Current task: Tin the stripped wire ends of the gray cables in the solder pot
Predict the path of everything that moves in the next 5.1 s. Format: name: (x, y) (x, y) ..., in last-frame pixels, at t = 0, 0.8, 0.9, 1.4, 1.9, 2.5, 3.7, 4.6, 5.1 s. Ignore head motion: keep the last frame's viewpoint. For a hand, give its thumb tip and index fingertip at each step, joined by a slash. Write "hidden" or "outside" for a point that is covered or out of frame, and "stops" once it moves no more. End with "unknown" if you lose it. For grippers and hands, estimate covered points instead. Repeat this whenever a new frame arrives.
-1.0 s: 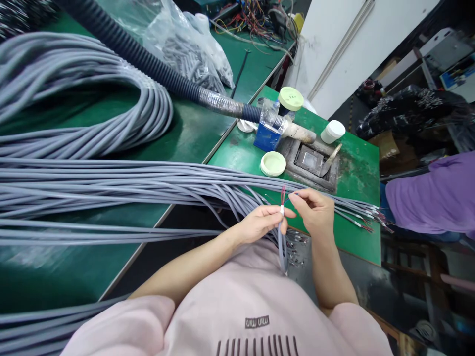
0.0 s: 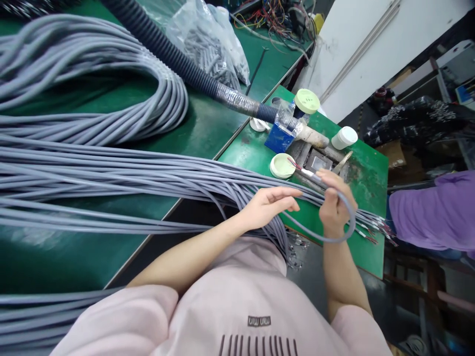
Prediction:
gray cable with stripped wire ends: (352, 220) (335, 178) (333, 178) (347, 174) (345, 179) (337, 175) (360, 222) (357, 230) (351, 242)
left hand: (294, 199)/(301, 196) (285, 212)/(289, 207) (284, 212)/(289, 207) (284, 211)/(289, 206) (284, 212)/(288, 207) (285, 210)/(288, 206) (285, 211)/(287, 206) (286, 211)/(288, 207) (309, 206)/(313, 203)
right hand: (326, 190)/(318, 179) (309, 143)/(302, 148) (306, 143)/(300, 147) (326, 142)/(318, 145) (352, 151)/(346, 153) (343, 151)/(339, 153) (353, 183)/(342, 182) (351, 190)/(340, 188) (338, 210)/(331, 202)

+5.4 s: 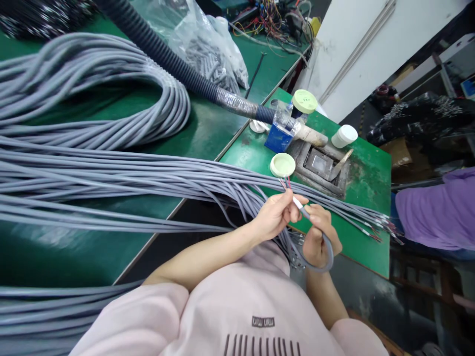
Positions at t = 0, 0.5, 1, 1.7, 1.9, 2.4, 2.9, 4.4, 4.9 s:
gray cable with stripped wire ends: (330, 251) (308, 266) (343, 276) hidden hidden hidden hidden hidden hidden
gray cable with stripped wire ends: hidden hidden hidden (352, 238) (322, 267) (303, 261) (307, 248) (304, 252) (302, 254)
left hand: (290, 187)/(306, 205) (266, 189)/(287, 223) (301, 210)/(302, 204) (312, 231)/(314, 226) (309, 244)/(311, 231) (312, 230)/(306, 230) (303, 206)/(300, 203) (299, 211)/(297, 207) (297, 207)/(292, 206)
right hand: (315, 230)/(312, 220) (288, 245)/(283, 242) (346, 273)/(348, 259) (411, 249)/(403, 229) (332, 237)/(323, 227) (302, 239)/(297, 249) (307, 233)/(295, 242) (303, 235)/(292, 246) (299, 237)/(288, 246)

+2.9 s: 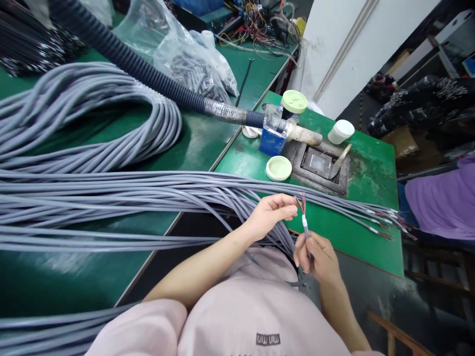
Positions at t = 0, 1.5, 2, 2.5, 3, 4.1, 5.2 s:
gray cable with stripped wire ends: (309, 254) (305, 258) (303, 261) (303, 264) (303, 269) (292, 270) (294, 268)
left hand: (299, 210)/(297, 206) (296, 216)/(294, 211) (293, 212)/(289, 211) (293, 208)/(290, 214) (305, 211)/(303, 212) (319, 223)/(319, 224) (321, 223)/(319, 221)
right hand: (308, 237)/(297, 247) (304, 240)/(293, 252) (299, 242)/(289, 253) (298, 242)/(288, 249) (311, 231)/(302, 240) (319, 232)/(313, 249) (317, 232)/(308, 248)

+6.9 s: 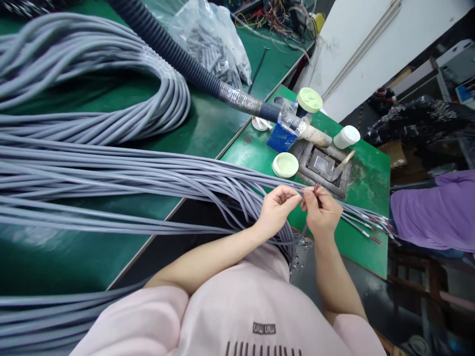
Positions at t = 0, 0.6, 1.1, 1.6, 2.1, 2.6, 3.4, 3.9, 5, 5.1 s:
gray cable with stripped wire ends: (304, 231) (316, 213) (331, 214) (329, 213) (329, 214) (333, 214) (310, 235) (301, 236) (297, 241) (296, 241)
left hand: (305, 196)/(298, 199) (296, 211)/(295, 211) (290, 209)/(292, 208) (291, 209)/(292, 208) (290, 209)/(292, 208) (289, 208)/(291, 207) (305, 197)/(305, 197) (300, 196)/(309, 201) (311, 223)/(310, 230) (310, 221)/(310, 229)
right hand: (307, 191)/(302, 192) (289, 160)/(293, 167) (323, 158)/(330, 168) (329, 163)/(331, 172) (329, 164)/(331, 171) (332, 162)/(335, 172) (305, 190)/(300, 198) (294, 210)/(290, 220) (312, 205)/(316, 212) (312, 202)/(318, 209)

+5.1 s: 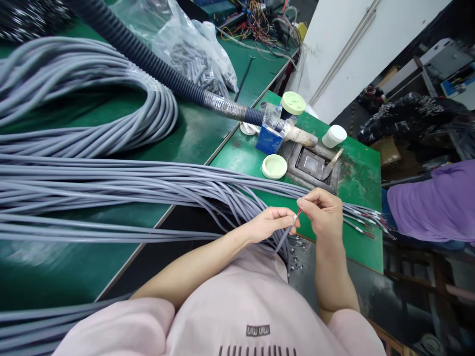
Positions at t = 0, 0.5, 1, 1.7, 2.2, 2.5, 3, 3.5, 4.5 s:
gray cable with stripped wire ends: (284, 239) (282, 237) (286, 231) (275, 232) (288, 231) (285, 231) (281, 232) (286, 231) (274, 239)
left hand: (296, 218)/(298, 227) (291, 217)/(294, 223) (292, 212)/(293, 216) (280, 198)/(287, 202) (292, 210)/(293, 215) (289, 207)/(294, 210) (283, 202)/(288, 205) (288, 207)/(289, 212) (278, 206)/(282, 214)
right hand: (297, 200)/(303, 206) (339, 182)/(341, 189) (296, 200)/(293, 203) (293, 215)/(286, 209) (293, 199)/(296, 199) (297, 198)/(297, 203) (298, 197)/(297, 193) (288, 200)/(292, 199) (297, 198)/(290, 193)

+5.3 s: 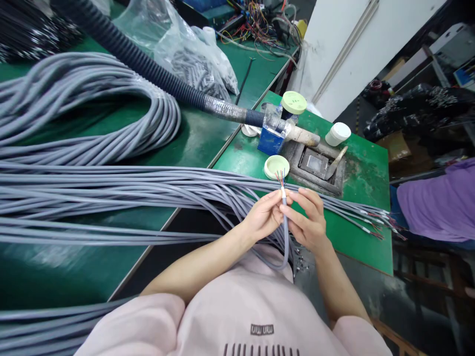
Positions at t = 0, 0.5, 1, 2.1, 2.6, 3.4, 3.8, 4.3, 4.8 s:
gray cable with stripped wire ends: (286, 242) (335, 261) (333, 264) (338, 218) (317, 204) (335, 196) (330, 192) (343, 198) (296, 256)
left hand: (284, 191)/(288, 196) (279, 188)/(287, 174) (279, 185)/(282, 182) (252, 183)/(253, 181) (254, 183)/(255, 182) (254, 183)/(254, 183) (255, 183)/(255, 182) (255, 183)/(254, 182) (291, 202)/(297, 217)
right hand: (288, 219)/(279, 215) (310, 206)/(304, 198) (309, 209)/(302, 201) (307, 159)/(299, 157) (286, 150)/(282, 152) (334, 145)/(329, 144) (334, 148)/(331, 148) (338, 150)/(333, 149) (298, 235)/(287, 229)

